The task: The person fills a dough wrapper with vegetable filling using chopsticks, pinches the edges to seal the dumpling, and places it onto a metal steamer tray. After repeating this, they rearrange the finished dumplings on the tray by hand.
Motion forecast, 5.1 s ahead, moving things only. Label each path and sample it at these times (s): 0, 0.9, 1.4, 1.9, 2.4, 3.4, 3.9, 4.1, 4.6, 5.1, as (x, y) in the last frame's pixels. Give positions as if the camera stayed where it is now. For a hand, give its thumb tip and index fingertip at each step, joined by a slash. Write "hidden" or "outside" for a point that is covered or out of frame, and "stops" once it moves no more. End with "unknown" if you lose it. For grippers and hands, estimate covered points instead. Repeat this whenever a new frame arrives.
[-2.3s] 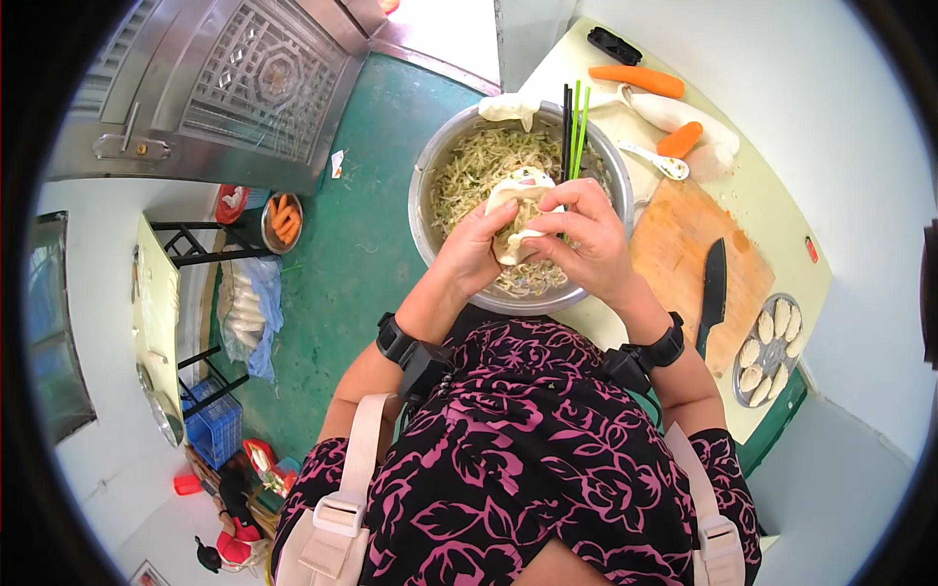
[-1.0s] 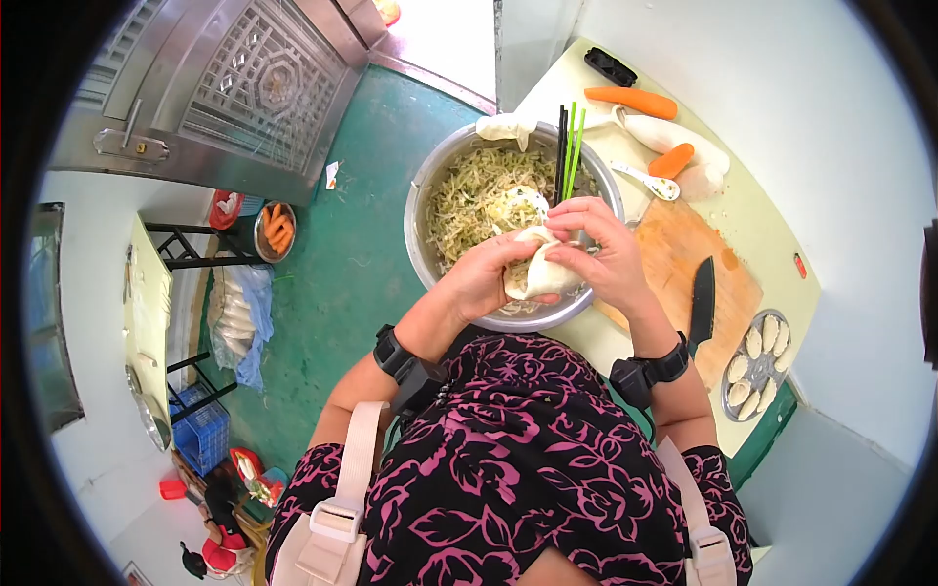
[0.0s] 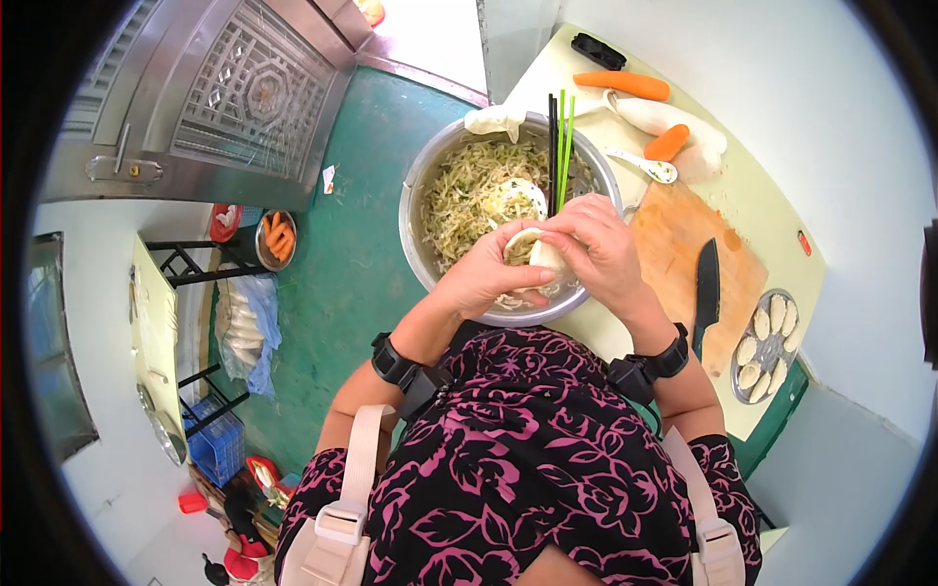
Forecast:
large filled dough dumpling: (539, 255) (545, 244) (550, 243) (550, 241) (554, 250) (553, 237) (562, 242) (560, 242) (548, 229) (562, 232)
left hand: (548, 269)/(554, 236) (545, 267)/(547, 218) (561, 268)/(559, 219) (559, 265)/(554, 221) (558, 261)/(558, 226) (545, 240)/(549, 209) (557, 235)/(559, 211) (557, 239)/(561, 214) (539, 217)/(551, 202) (564, 240)/(570, 200)
right hand: (549, 240)/(547, 221) (564, 259)/(559, 228) (572, 243)/(571, 230) (564, 248)/(562, 220) (577, 228)/(566, 220) (585, 257)/(586, 232) (599, 244)/(593, 236) (591, 241)/(585, 237) (582, 242)/(570, 257) (576, 237)/(557, 216)

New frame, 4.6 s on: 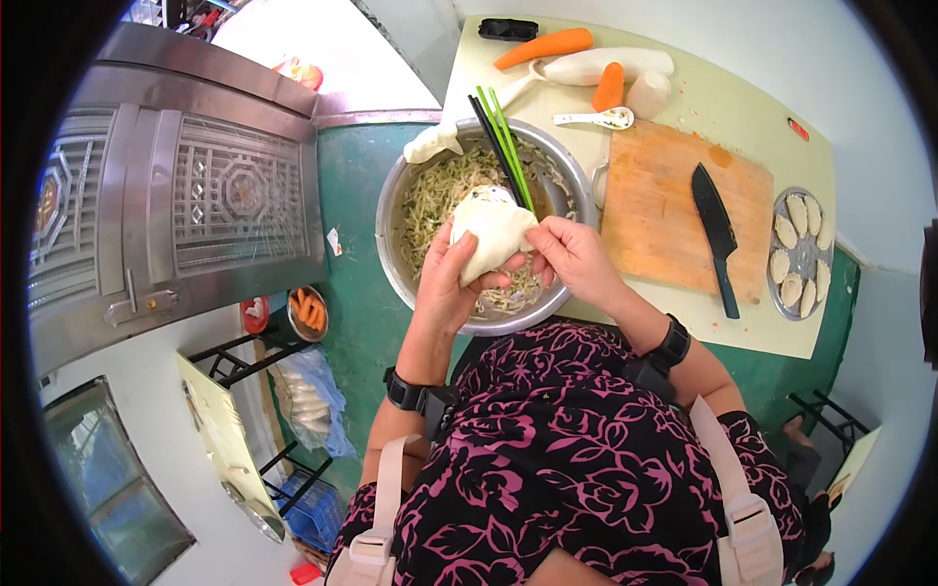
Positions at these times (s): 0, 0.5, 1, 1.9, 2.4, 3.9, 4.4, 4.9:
large filled dough dumpling: (491, 234) (498, 235) (496, 203) (496, 227) (496, 236) (512, 238) (517, 243) (520, 246)
left hand: (470, 230)/(485, 207) (497, 244)/(497, 199) (432, 206)/(488, 177) (475, 212)/(489, 191) (492, 229)/(498, 204) (505, 234)/(521, 209) (504, 236)/(519, 217) (504, 237)/(526, 218)
right hand: (529, 233)/(529, 251) (509, 236)/(493, 219) (512, 229)/(502, 182) (505, 240)/(496, 200) (515, 234)/(510, 218) (514, 254)/(507, 210) (520, 258)/(506, 220) (525, 249)/(516, 225)

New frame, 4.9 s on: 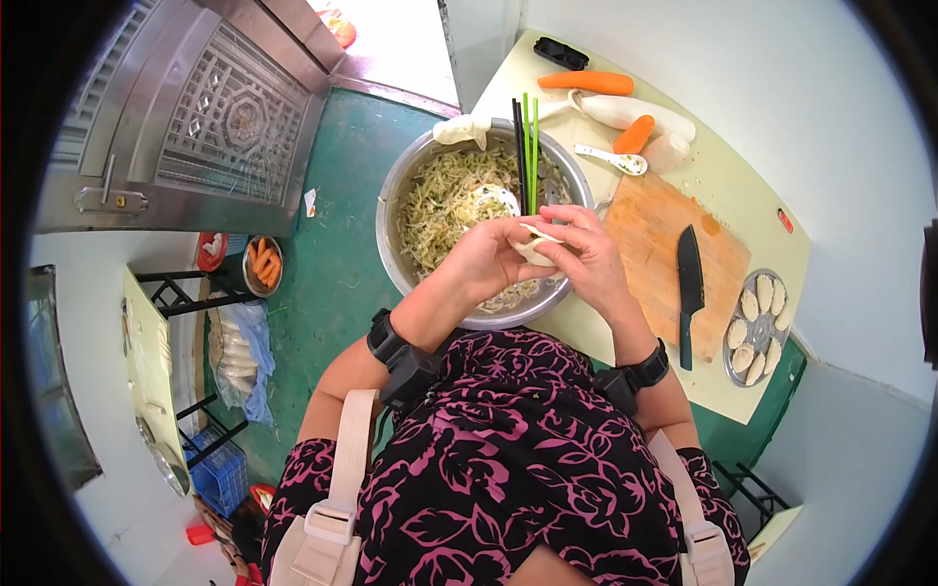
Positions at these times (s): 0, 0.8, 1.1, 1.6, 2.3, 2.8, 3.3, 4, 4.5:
large filled dough dumpling: (538, 245) (543, 219) (544, 233) (547, 241) (544, 264) (540, 248) (547, 262) (530, 245) (519, 214)
left hand: (527, 232)/(549, 221) (559, 243)/(562, 210) (560, 274)/(565, 232) (566, 279)/(571, 239) (548, 295)/(556, 260) (554, 264)/(559, 238) (554, 279)/(560, 261) (540, 243)/(546, 233) (528, 228)/(519, 224)
right hand: (543, 248)/(541, 225) (559, 221)/(565, 196) (544, 243)/(547, 216) (563, 232)/(564, 207) (540, 246)/(530, 230) (574, 221)/(563, 218) (557, 223)/(554, 225) (547, 222)/(543, 226) (545, 220)/(538, 224)

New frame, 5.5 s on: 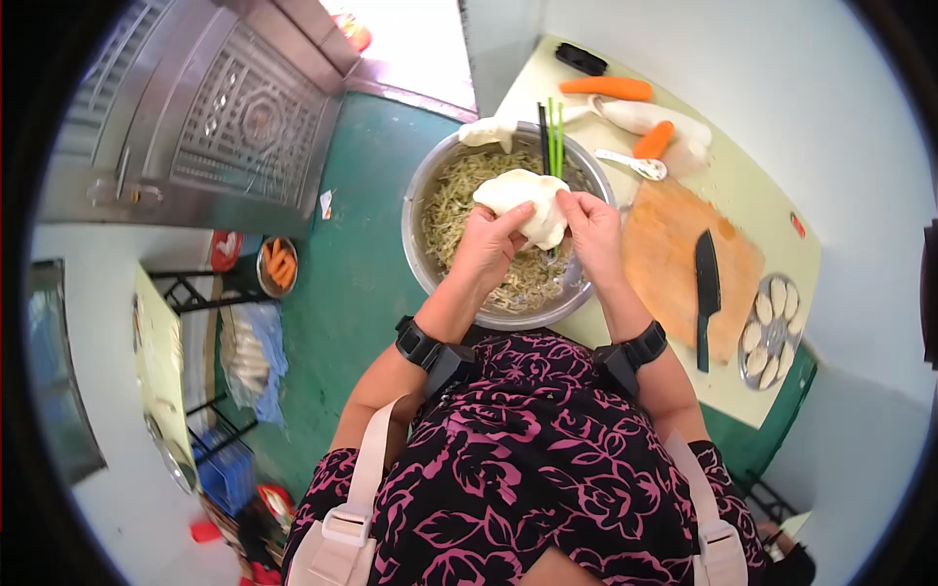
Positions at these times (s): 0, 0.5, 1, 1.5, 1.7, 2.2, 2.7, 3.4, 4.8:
large filled dough dumpling: (525, 202) (542, 211) (544, 216) (529, 229) (527, 236) (438, 220) (513, 204) (517, 211) (519, 210)
left hand: (528, 203)/(525, 186) (537, 208)/(543, 196) (523, 204)/(536, 199) (530, 224)/(535, 210) (529, 229)/(535, 216) (422, 208)/(431, 202) (495, 200)/(513, 195) (505, 213)/(513, 193) (510, 211)/(513, 196)
right hand: (560, 194)/(552, 204) (574, 222)/(559, 235) (562, 245)/(552, 262) (548, 248)/(551, 230) (552, 249)/(554, 241) (536, 285)/(541, 282) (525, 239)/(520, 256) (552, 226)/(543, 224) (550, 236)/(549, 257)

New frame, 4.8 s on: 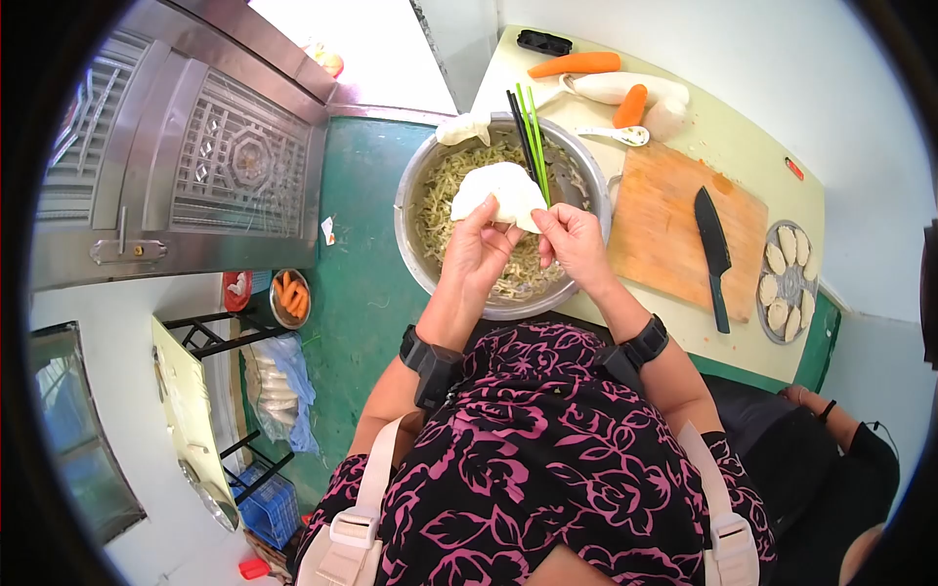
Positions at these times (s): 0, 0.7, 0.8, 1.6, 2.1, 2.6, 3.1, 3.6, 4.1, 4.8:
large filled dough dumpling: (500, 195) (513, 195) (513, 195) (518, 197) (528, 204) (523, 204) (533, 211) (535, 210) (539, 217) (547, 215)
left hand: (491, 197)/(493, 183) (506, 197)/(506, 181) (508, 199)/(506, 181) (514, 199)/(516, 182) (528, 212)/(528, 189) (518, 200)/(519, 183) (533, 210)/(533, 190) (522, 200)/(528, 189) (535, 206)/(537, 194) (553, 215)/(551, 191)
right hand: (535, 215)/(538, 236) (548, 214)/(555, 232) (546, 214)/(555, 233) (567, 216)/(569, 235) (556, 214)/(563, 233) (561, 224)/(566, 241) (563, 215)/(574, 231) (579, 219)/(578, 235) (563, 217)/(571, 235) (571, 222)/(582, 238)

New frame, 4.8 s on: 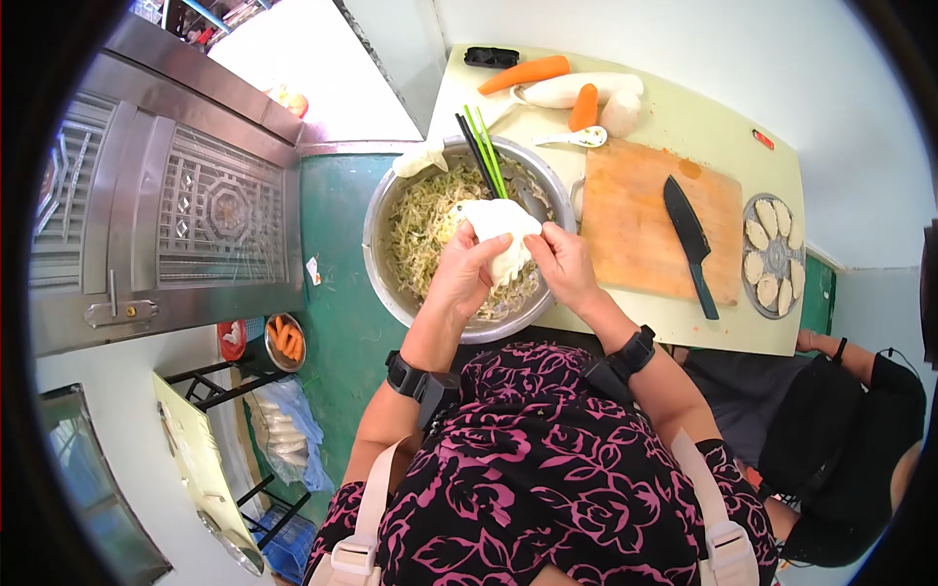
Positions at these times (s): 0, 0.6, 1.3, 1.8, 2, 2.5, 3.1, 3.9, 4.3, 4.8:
large filled dough dumpling: (503, 236) (504, 245) (503, 249) (503, 254) (504, 257) (500, 257) (505, 261) (506, 271) stops
left hand: (507, 236)/(503, 211) (490, 227)/(502, 216) (498, 235)/(508, 222) (493, 237)/(506, 223) (497, 235)/(509, 226) (495, 233)/(508, 228) (501, 238)/(515, 232) (508, 242)/(522, 237) (506, 241)/(522, 237) (517, 247)/(534, 241)

